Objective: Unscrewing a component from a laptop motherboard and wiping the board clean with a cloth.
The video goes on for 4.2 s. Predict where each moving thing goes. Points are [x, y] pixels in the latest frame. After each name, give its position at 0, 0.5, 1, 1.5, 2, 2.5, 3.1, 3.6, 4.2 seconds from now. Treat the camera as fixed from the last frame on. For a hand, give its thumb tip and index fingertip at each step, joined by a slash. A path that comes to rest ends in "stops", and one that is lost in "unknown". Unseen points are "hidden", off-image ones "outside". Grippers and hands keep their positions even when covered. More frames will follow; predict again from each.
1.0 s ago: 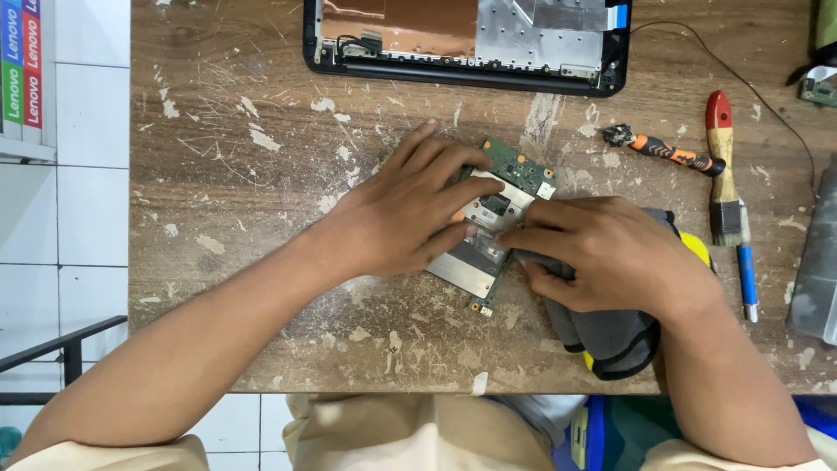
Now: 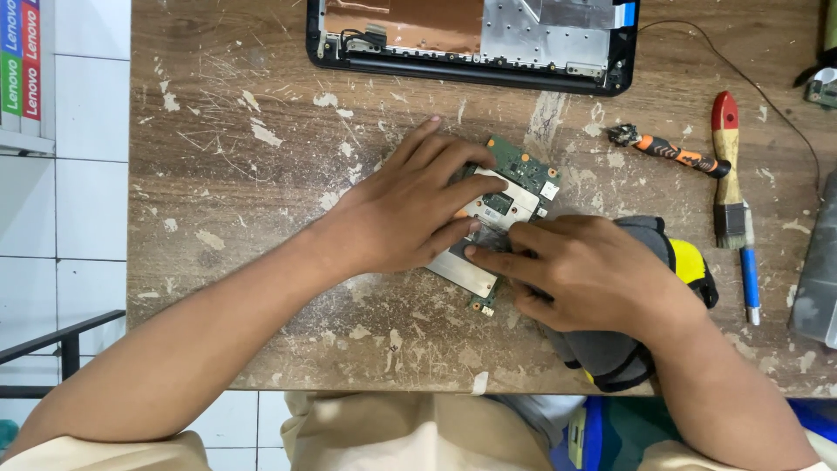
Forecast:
grey and yellow cloth: [623, 309] [626, 309] [615, 299] [614, 301] [610, 280] [614, 288] [631, 266] [631, 271] [635, 277]
left hand: [472, 227]/[497, 189] [474, 229]/[498, 189] [467, 250]/[499, 192] [461, 249]/[499, 195] [473, 286]/[508, 171] [471, 284]/[509, 173] [469, 282]/[506, 189] [475, 281]/[507, 187] [476, 280]/[507, 186]
right hand: [507, 281]/[472, 255] [509, 289]/[477, 258] [528, 257]/[508, 245] [525, 262]/[507, 249] [552, 209]/[548, 197] [518, 241]/[508, 233] [575, 187]/[569, 170] [556, 198]/[550, 187] [554, 228]/[548, 215]

